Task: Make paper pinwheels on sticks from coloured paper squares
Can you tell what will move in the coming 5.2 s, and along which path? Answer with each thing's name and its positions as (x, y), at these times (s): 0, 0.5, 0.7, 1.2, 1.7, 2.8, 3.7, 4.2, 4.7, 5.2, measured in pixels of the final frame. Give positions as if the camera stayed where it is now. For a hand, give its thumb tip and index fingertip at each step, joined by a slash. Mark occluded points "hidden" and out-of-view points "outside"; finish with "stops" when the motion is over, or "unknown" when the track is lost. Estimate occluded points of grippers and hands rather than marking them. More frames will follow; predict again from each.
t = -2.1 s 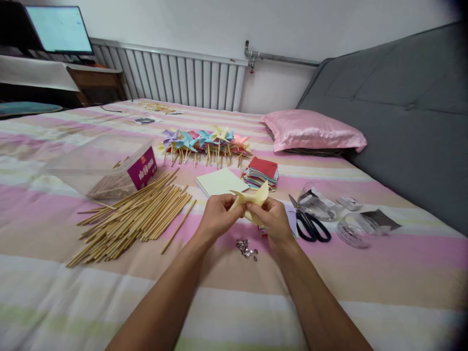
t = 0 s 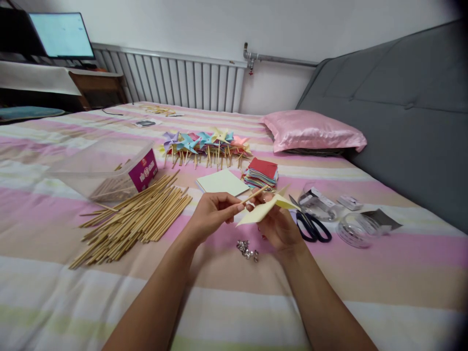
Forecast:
yellow paper pinwheel: (268, 208) (268, 208) (268, 208) (269, 208) (271, 209) (272, 212) (276, 215) (277, 216) stops
thin wooden stick: (242, 203) (245, 206) (245, 206) (246, 207) (252, 210) (253, 210) (255, 210) (256, 212) stops
left hand: (248, 208)/(245, 211) (253, 213)/(245, 214) (251, 212)/(246, 214) (250, 211)/(247, 217) (254, 213)/(251, 218) (255, 215)/(249, 220) (256, 218)/(252, 222) (258, 220)/(253, 224) (261, 220)/(255, 225) (263, 220)/(256, 227)
right hand: (268, 203)/(265, 202) (268, 204)/(266, 204) (268, 204)/(266, 202) (268, 204)/(264, 205) (274, 204)/(270, 204) (273, 207)/(270, 205) (271, 209)/(268, 210) (273, 210)/(271, 210) (276, 209)/(274, 212) (279, 208)/(275, 209)

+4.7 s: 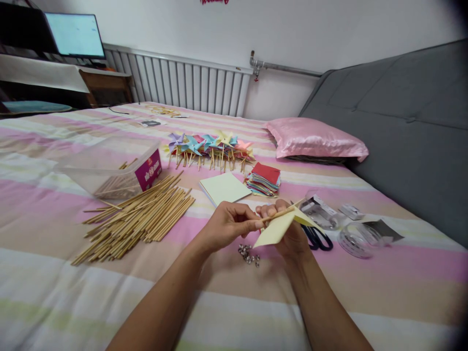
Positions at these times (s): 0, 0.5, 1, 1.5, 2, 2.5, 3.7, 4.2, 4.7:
yellow paper pinwheel: (284, 222) (286, 222) (280, 192) (271, 190) (261, 181) (262, 178) (275, 189) (279, 192) (294, 190)
thin wooden stick: (268, 218) (268, 218) (255, 208) (247, 205) (240, 201) (241, 200) (248, 206) (250, 210) (255, 203)
left hand: (267, 225)/(260, 229) (270, 225)/(261, 232) (260, 212)/(261, 220) (249, 207)/(252, 217) (239, 204)/(246, 212) (239, 203)/(245, 212) (245, 211)/(249, 222) (249, 213)/(252, 226) (247, 213)/(249, 213)
right hand: (282, 214)/(280, 217) (286, 213)/(281, 215) (276, 191)/(275, 192) (294, 187)/(292, 183) (270, 195)/(269, 194) (277, 194)/(274, 192) (273, 193)/(270, 192) (271, 194)/(271, 194) (288, 190)/(287, 192)

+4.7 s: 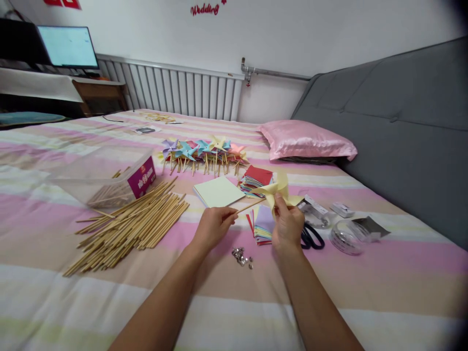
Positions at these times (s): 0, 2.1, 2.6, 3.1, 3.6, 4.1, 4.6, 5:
yellow paper pinwheel: (277, 193) (182, 145) stops
purple paper square: (265, 218) (265, 218) (265, 218) (265, 218) (278, 214) (281, 210) (304, 191) (321, 187)
left hand: (239, 217)/(241, 217) (187, 157)/(182, 157) unknown
right hand: (277, 193)/(277, 195) (259, 199)/(260, 198) (267, 197)/(269, 195) (272, 220)/(270, 209) (267, 228)/(263, 213) (272, 216)/(267, 221) (304, 191)/(299, 186) (333, 191)/(331, 187)

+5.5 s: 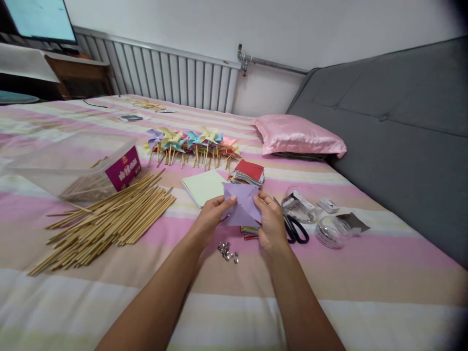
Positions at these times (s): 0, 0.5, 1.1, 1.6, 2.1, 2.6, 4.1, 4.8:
purple paper square: (241, 205) (243, 213) (239, 199) (230, 208) (233, 220) (236, 221) (235, 217) (236, 212)
left hand: (238, 195)/(241, 201) (240, 208)/(240, 207) (231, 192)/(233, 193) (231, 201)/(229, 195) (240, 213)/(239, 208) (242, 212)/(241, 208) (238, 214)/(236, 211) (237, 209)/(238, 205)
right hand: (253, 194)/(254, 191) (252, 199)/(256, 195) (253, 198)/(260, 199) (256, 199)/(252, 196) (250, 228)/(246, 228) (244, 221)/(246, 228) (240, 216)/(243, 210) (243, 209)/(248, 191)

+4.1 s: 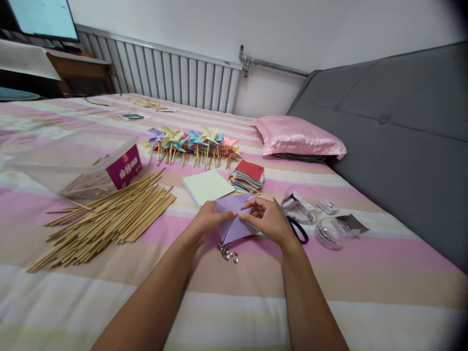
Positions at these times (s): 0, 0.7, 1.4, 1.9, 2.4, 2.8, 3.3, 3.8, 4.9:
purple paper square: (235, 216) (236, 211) (224, 198) (228, 199) (230, 197) (231, 198) (232, 199) (233, 199) (237, 200)
left hand: (239, 213)/(236, 210) (238, 208)/(238, 205) (225, 196)/(222, 193) (230, 198)/(228, 192) (233, 197)/(231, 197) (236, 199)/(233, 197) (237, 200)/(235, 198) stops
right hand: (240, 215)/(243, 209) (243, 209)/(248, 191) (240, 218)/(234, 208) (236, 215)/(234, 212) (238, 203)/(238, 208) (238, 201)/(238, 208) (240, 201)/(241, 208) (239, 201)/(241, 209) (241, 198)/(243, 200)

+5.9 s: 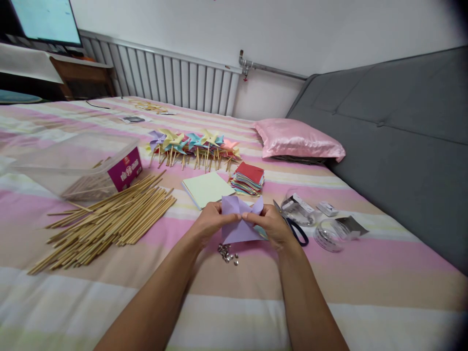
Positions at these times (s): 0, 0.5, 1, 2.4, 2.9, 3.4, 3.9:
purple paper square: (240, 217) (227, 203) (222, 199) (233, 197) stops
left hand: (243, 216)/(243, 214) (228, 200)/(226, 200) (221, 196)/(218, 194) (237, 200)/(235, 198) (239, 200)/(237, 200) (236, 198)/(232, 197) (236, 198)/(233, 196)
right hand: (242, 214)/(247, 220) (251, 199)/(255, 191) (233, 219)/(227, 210) (238, 200)/(241, 209) (239, 199)/(244, 210) (237, 201)/(246, 207) (239, 199)/(239, 203)

